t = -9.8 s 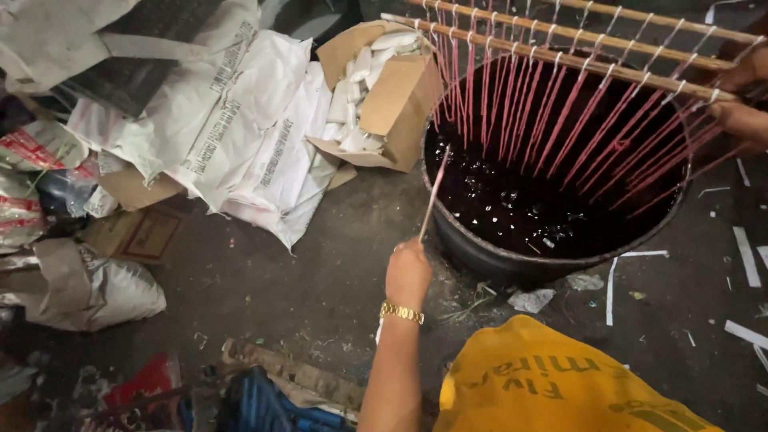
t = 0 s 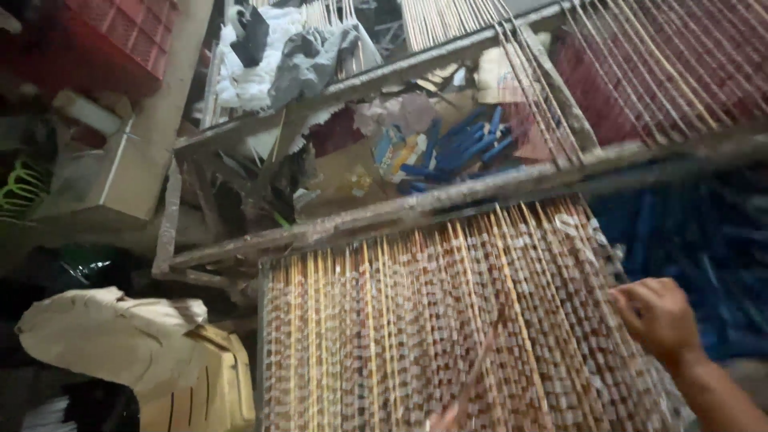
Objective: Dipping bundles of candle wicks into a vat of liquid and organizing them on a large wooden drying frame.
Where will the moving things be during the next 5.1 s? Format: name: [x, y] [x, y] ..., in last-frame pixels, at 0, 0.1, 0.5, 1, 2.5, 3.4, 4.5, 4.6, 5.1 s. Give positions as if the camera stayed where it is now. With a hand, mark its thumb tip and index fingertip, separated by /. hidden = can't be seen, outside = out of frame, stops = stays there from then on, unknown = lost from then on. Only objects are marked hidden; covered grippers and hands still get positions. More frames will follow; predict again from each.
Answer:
thin red-stained stirring stick: hidden [480, 372] outside outside outside outside outside outside outside
right hand: [614, 294]/[615, 296] [603, 354]/[606, 353] outside outside outside outside outside outside outside

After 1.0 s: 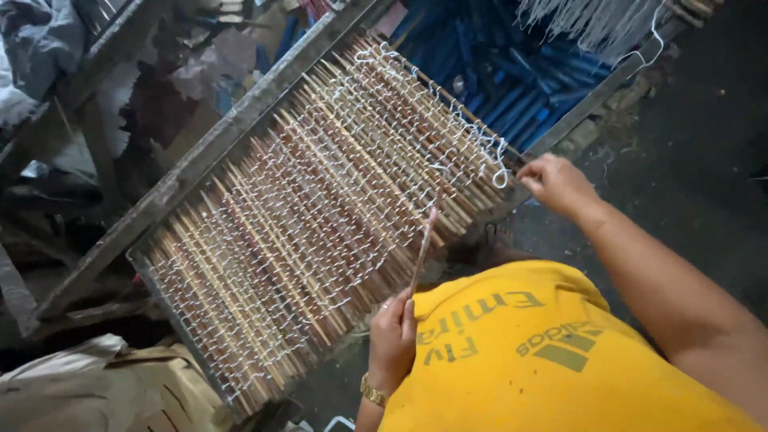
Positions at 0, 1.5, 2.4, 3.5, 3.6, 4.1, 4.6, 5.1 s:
thin red-stained stirring stick: [426, 240] [469, 185] [477, 179] [469, 186] [469, 187] [478, 182] [452, 165] [463, 65]
left hand: [413, 303]/[416, 288] [468, 240]/[462, 235] [473, 232]/[471, 227] [469, 242]/[464, 234] [469, 241]/[463, 234] [475, 231]/[474, 221] [441, 230]/[444, 219] [458, 179]/[472, 167]
right hand: [523, 180]/[519, 179] [686, 9]/[688, 7] [642, 32]/[652, 31] [627, 14]/[632, 8] [626, 14]/[628, 14] [606, 19]/[617, 24] outside outside

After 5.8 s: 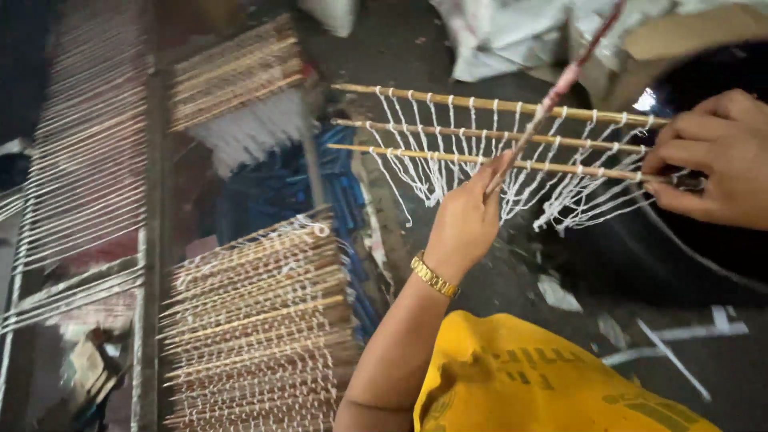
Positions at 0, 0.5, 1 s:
thin red-stained stirring stick: [552, 98] outside outside
bunch of wooden rods with white wicks: [504, 138] [642, 194] [689, 111]
left hand: [494, 190]/[504, 152] [664, 270]/[692, 228] [692, 203]/[741, 144]
right hand: [644, 176]/[646, 172] outside outside

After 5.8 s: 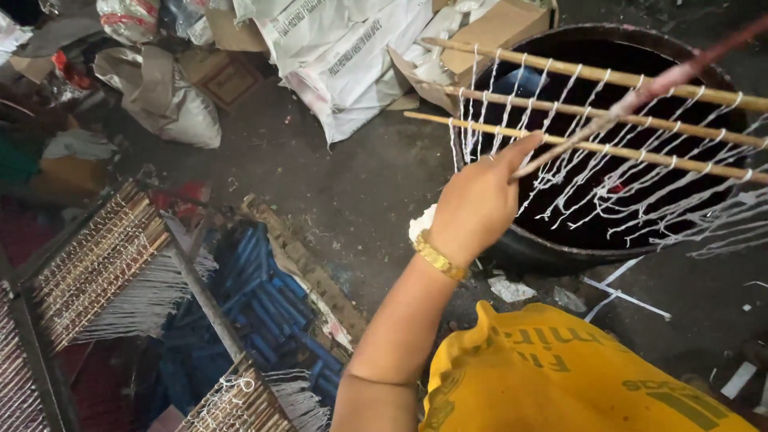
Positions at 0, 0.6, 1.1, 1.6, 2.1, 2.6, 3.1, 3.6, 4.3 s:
thin red-stained stirring stick: [624, 108] [567, 262] [509, 259] [449, 313] [450, 332] [457, 339] [480, 362] [478, 356] [473, 368]
bunch of wooden rods with white wicks: [606, 118] [638, 76] [654, 55] [580, 117] [563, 162] [583, 120] [563, 123] [563, 125] [574, 128]
left hand: [505, 177]/[538, 140] [514, 241]/[527, 218] [474, 286]/[489, 285] [438, 347]/[449, 352] [454, 374]/[465, 371] [467, 380]/[467, 370] [474, 402]/[486, 400] [473, 397]/[482, 391] [471, 401]/[476, 401]

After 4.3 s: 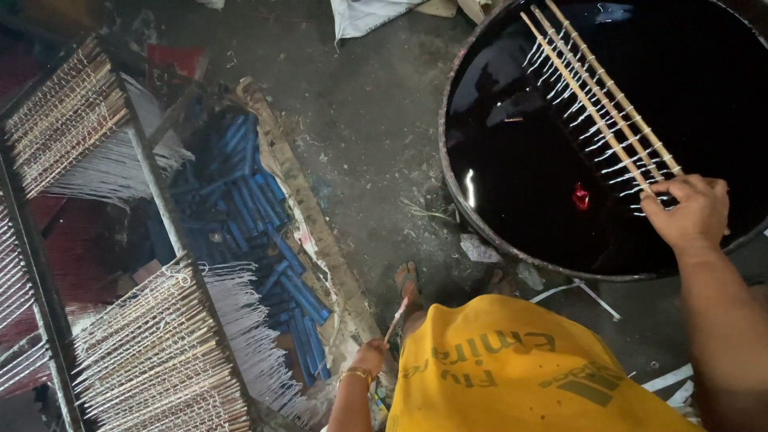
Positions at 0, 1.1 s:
thin red-stained stirring stick: [397, 317] [370, 271]
left hand: [383, 345]/[389, 345] [366, 332]/[366, 317]

